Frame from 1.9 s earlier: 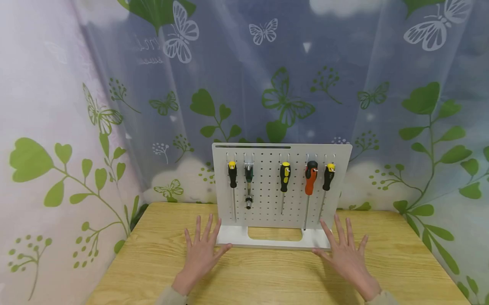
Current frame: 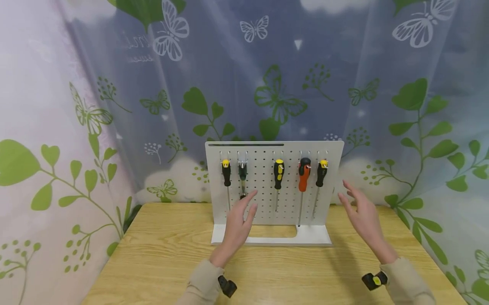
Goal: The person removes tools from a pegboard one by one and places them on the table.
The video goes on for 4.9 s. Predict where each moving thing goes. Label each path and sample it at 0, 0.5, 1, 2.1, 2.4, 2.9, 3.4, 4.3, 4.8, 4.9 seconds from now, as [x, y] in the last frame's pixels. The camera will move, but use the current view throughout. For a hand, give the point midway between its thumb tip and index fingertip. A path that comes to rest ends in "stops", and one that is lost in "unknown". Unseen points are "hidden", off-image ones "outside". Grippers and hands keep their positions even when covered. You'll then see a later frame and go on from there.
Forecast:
long black screwdriver with yellow cap: [319, 183] [319, 183] [319, 183] [319, 186] [322, 186] [324, 187] [326, 188] [327, 191] stops
left hand: [256, 195] [280, 192] [301, 196] [312, 204] [318, 207] [321, 209] [324, 212] [326, 215] stops
right hand: [336, 186] [331, 174] [323, 175] [317, 178] [319, 176] [322, 175] [322, 175] [323, 176] stops

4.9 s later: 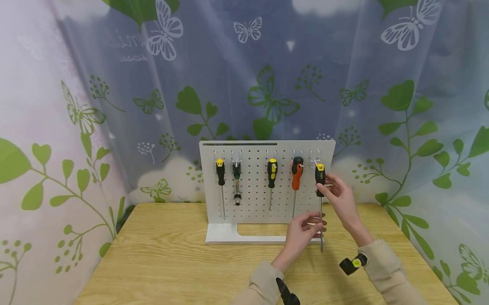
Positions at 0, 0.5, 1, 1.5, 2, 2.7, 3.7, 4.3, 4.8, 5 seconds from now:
long black screwdriver with yellow cap: [320, 192] [320, 198] [320, 205] [320, 211] [319, 217] [319, 226] [320, 239] [320, 244] [320, 251] [320, 252]
left hand: [320, 216] [320, 222] [320, 228] [320, 235] [320, 242] [320, 251] [321, 264] [322, 269] [323, 275] [324, 278]
right hand: [315, 178] [315, 184] [315, 190] [315, 195] [315, 200] [315, 208] [315, 220] [314, 226] [314, 232] [315, 235]

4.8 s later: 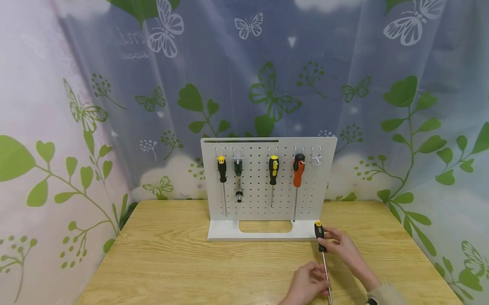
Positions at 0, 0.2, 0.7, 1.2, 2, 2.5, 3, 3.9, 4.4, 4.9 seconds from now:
long black screwdriver with yellow cap: [322, 247] [322, 249] [323, 254] [323, 260] stops
left hand: [325, 272] [325, 275] [327, 279] [327, 284] [326, 283] [327, 283] [321, 274] [304, 234] [292, 208] [289, 200]
right hand: [316, 230] [316, 232] [317, 237] [318, 242] [315, 245] [315, 245] [316, 245] [317, 222] [311, 195] [307, 171]

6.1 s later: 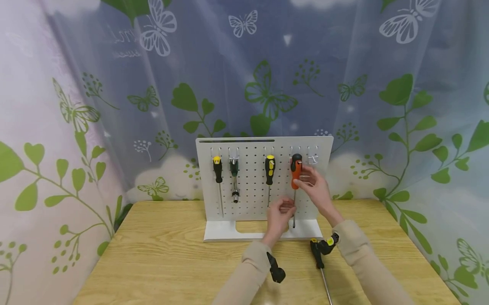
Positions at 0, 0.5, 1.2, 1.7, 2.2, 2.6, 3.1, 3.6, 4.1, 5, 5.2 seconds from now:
orange and black screwdriver: [295, 185] [299, 187] [302, 189] [303, 191] [304, 197] [305, 204] [306, 215] [305, 226] [304, 234] [303, 249] [303, 253]
left hand: [293, 202] [298, 207] [302, 212] [304, 214] [305, 220] [306, 229] [306, 240] [306, 251] [307, 259] [306, 275] [306, 279]
right hand: [295, 172] [297, 173] [299, 175] [301, 177] [302, 181] [303, 187] [303, 197] [302, 207] [302, 216] [300, 232] [299, 234]

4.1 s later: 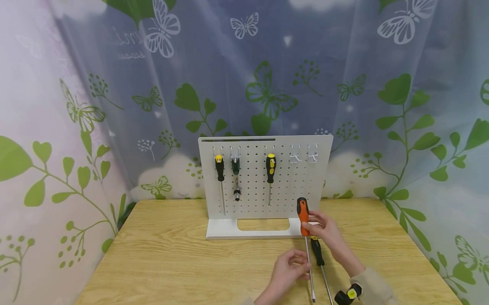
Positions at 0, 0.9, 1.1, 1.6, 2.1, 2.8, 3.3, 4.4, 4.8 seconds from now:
orange and black screwdriver: [305, 232] [304, 247] [303, 250] [302, 256] [302, 262] [300, 266] stops
left hand: [307, 256] [306, 272] [306, 275] [304, 282] [306, 289] [305, 290] [306, 290] [300, 280] [290, 261]
right hand: [302, 214] [300, 230] [300, 232] [298, 239] [297, 245] [297, 249] [298, 249] [298, 247] [299, 240]

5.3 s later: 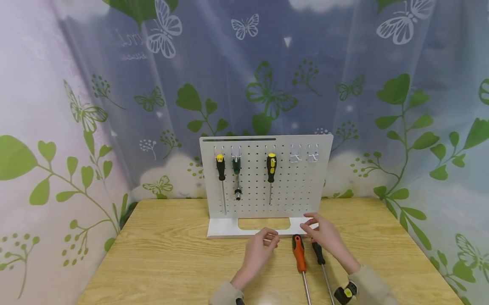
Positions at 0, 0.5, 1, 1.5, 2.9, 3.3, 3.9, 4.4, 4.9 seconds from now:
short black screwdriver with yellow patches: [271, 175] [271, 175] [271, 175] [271, 175] [273, 183] [274, 185] [275, 192] [276, 204] [279, 221]
left hand: [277, 232] [268, 203] [266, 190] [267, 188] [273, 198] [274, 201] [275, 208] [276, 221] [278, 238]
right hand: [299, 217] [292, 191] [285, 172] [277, 167] [272, 169] [273, 172] [273, 178] [275, 189] [277, 204]

